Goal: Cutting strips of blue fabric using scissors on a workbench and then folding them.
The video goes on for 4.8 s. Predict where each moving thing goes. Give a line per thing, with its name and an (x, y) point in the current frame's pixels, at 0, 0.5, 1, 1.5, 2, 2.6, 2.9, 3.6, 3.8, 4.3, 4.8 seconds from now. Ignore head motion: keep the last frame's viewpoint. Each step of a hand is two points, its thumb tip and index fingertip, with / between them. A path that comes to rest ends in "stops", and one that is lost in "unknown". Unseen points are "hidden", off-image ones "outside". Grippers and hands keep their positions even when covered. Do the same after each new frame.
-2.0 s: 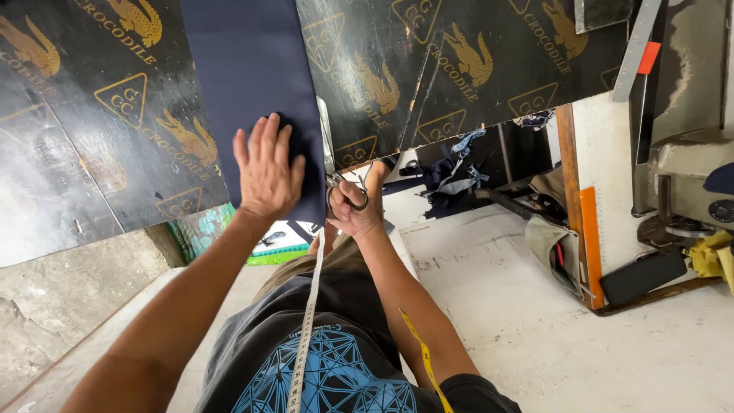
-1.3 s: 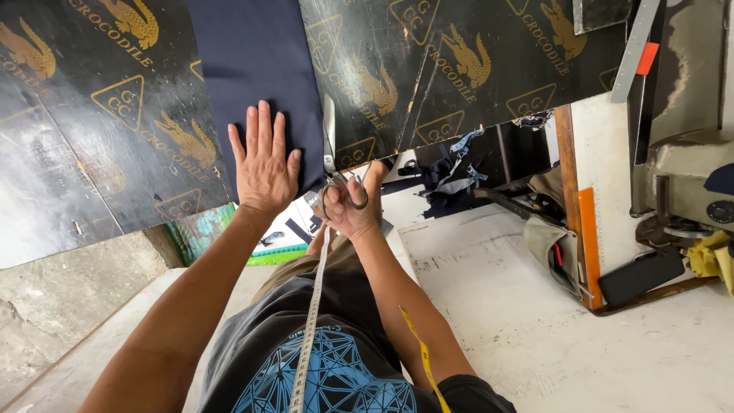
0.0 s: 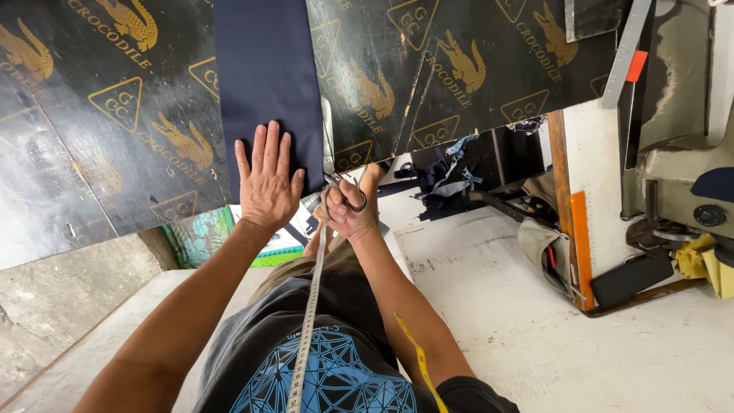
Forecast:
metal tailor's scissors: (329, 170) (331, 164) (332, 164) (331, 160) (335, 157) (337, 157) (342, 150) (443, 64) (472, 32) (476, 25) (476, 25)
tapered navy fabric piece: (270, 86) (275, 80) (279, 90) (285, 75) (290, 97) (303, 106) (311, 112) (300, 123) (295, 125) (244, 83) (177, 119)
left hand: (304, 171)/(288, 133) (306, 144)/(289, 106) (306, 168)/(293, 130) (306, 139)/(289, 99) (311, 165)/(296, 126) (318, 140)/(309, 101) (320, 147)/(314, 107) (295, 110)/(250, 66) (273, 81)/(251, 77) outside (146, 13)/(157, 32)
right hand: (358, 171)/(338, 203) (366, 168)/(328, 197) (353, 166)/(340, 195) (355, 167)/(330, 192) (344, 168)/(340, 193) (349, 167)/(329, 190) (353, 160)/(336, 183) (417, 99)/(425, 112) (454, 72)/(469, 60) (262, 1)/(283, 39) (139, 43)/(131, 11)

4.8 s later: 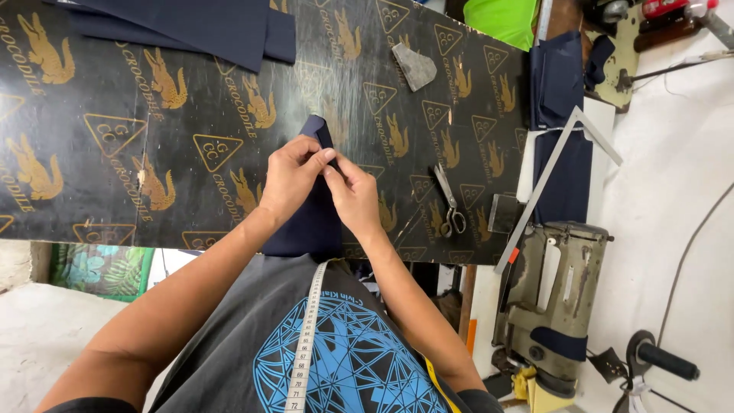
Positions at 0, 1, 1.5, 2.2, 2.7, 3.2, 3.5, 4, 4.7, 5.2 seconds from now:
metal tailor's scissors: (450, 203) (450, 203) (450, 203) (450, 203) (447, 206) (420, 259) (368, 251) (323, 243) (299, 282) (281, 274)
tapered navy fabric piece: (312, 206) (374, 183) (405, 151) (333, 126) (348, 156) (361, 161) (357, 134) (317, 118) (307, 168) (307, 183)
left hand: (328, 151)/(322, 157) (344, 128)/(339, 87) (431, 102)/(432, 106) (317, 127)/(316, 104) (343, 189)/(354, 159) (382, 232)/(384, 195) (347, 225)/(352, 191) (289, 197)/(278, 169) (268, 215)/(257, 183) (269, 234)/(272, 220)
right hand: (326, 168)/(328, 151) (448, 150)/(450, 144) (383, 154)/(382, 150) (358, 242)/(368, 223) (447, 234)/(452, 222) (408, 276)/(410, 284) (366, 290)/(368, 291) (318, 271)/(322, 274) (281, 312)/(290, 325) (259, 305)/(269, 312)

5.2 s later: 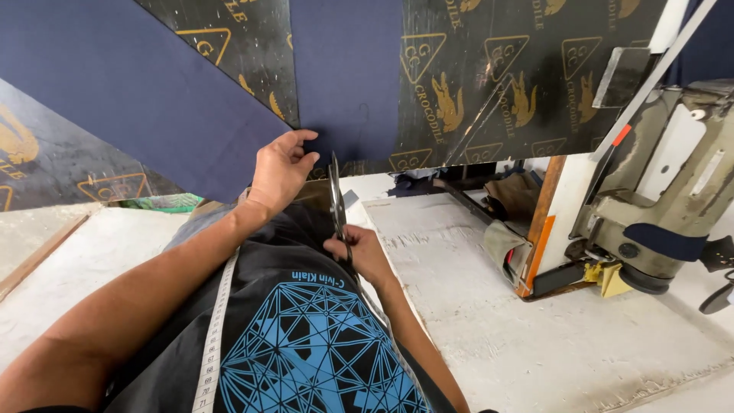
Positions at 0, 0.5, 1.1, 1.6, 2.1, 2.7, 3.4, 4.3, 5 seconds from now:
metal tailor's scissors: (337, 206) (334, 188) (331, 188) (330, 186) (328, 165) (325, 143) (323, 112) (325, 55) (325, 65)
tapered navy fabric piece: (347, 78) (346, 87) (347, 88) (346, 90) (346, 79) (346, 65) (347, 43) (348, 9) (353, 18)
left hand: (313, 157)/(312, 138) (312, 160)/(312, 130) (314, 158)/(311, 168) (312, 159)/(308, 165) (312, 164)/(310, 173) (311, 164)/(306, 171) (311, 165)/(312, 175) (313, 169)/(308, 170) (314, 194)/(306, 202)
right hand: (320, 245)/(332, 249) (315, 226)/(328, 228) (312, 226)/(326, 228) (310, 222)/(327, 234) (309, 200)/(325, 217) (306, 174)/(322, 196) (301, 139)/(317, 167) (299, 86)/(316, 119) (296, 98)/(319, 130)

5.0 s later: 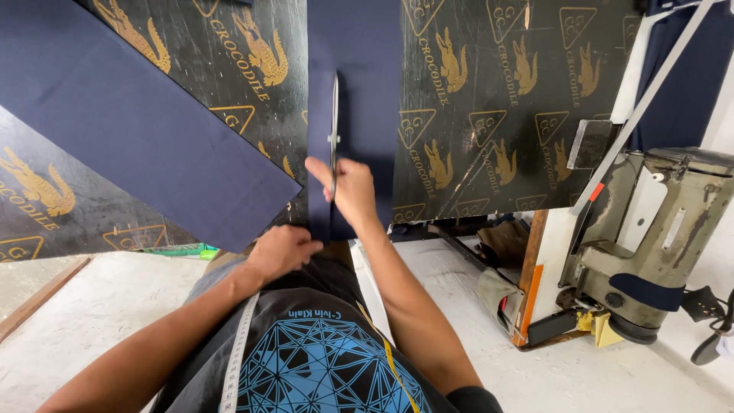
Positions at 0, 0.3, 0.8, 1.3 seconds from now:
metal tailor's scissors: (334, 138) (334, 210) (334, 195) (336, 176)
tapered navy fabric piece: (357, 98) (351, 116) stops
left hand: (318, 244)/(309, 252) (305, 192)/(303, 186) (322, 206)/(325, 194) (323, 213)/(329, 207)
right hand: (307, 163)/(325, 189) (313, 235)/(330, 254) (314, 222)/(331, 240) (316, 205)/(331, 226)

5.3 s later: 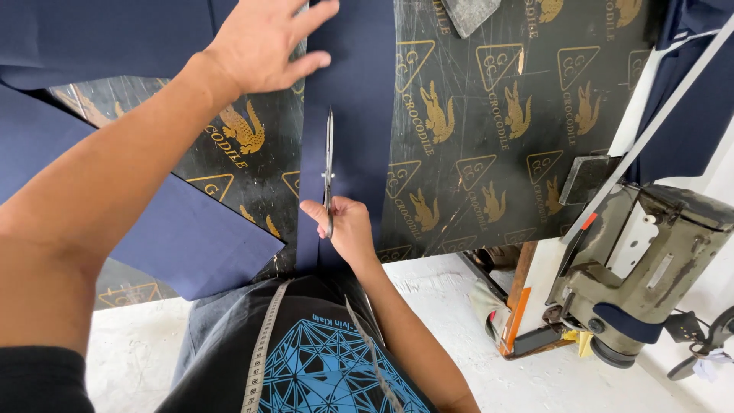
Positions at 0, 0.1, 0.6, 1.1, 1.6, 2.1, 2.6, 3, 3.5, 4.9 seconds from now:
metal tailor's scissors: (328, 174) (329, 168) (329, 151) (330, 129) (332, 108) (331, 86) (334, 61) (336, 40) (335, 11) (369, 103)
tapered navy fabric piece: hidden (354, 101) (353, 103) (353, 103) (354, 94) (354, 83) (357, 85) (360, 77) (348, 110) (336, 163)
right hand: (305, 205)/(327, 231) (305, 198)/(329, 224) (304, 180)/(334, 206) (304, 158)/(334, 187) (305, 139)/(340, 168) (304, 115)/(337, 145) (305, 91)/(341, 123) (307, 70)/(341, 107) (305, 38)/(336, 79) (335, 132)/(351, 163)

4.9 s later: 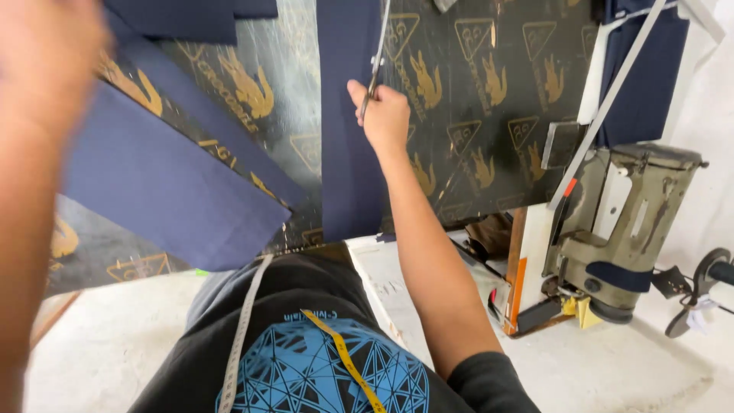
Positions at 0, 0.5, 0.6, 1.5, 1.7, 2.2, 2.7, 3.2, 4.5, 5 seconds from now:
metal tailor's scissors: (377, 62) (385, 275) (384, 285) (366, 254) (366, 255) (365, 243) (365, 226) (363, 214) (360, 228) (361, 224)
tapered navy fabric piece: (350, 120) (372, 162) (371, 169) (371, 183) (370, 181) (370, 173) (370, 164) (372, 156) (364, 156) (372, 160)
right hand: (348, 91)/(363, 120) (371, 295)/(386, 315) (374, 306)/(387, 324) (353, 282)/(367, 293) (353, 282)/(368, 296) (349, 268)/(364, 282) (348, 251)/(363, 267) (345, 239)/(364, 256) (347, 254)/(362, 268) (346, 252)/(364, 266)

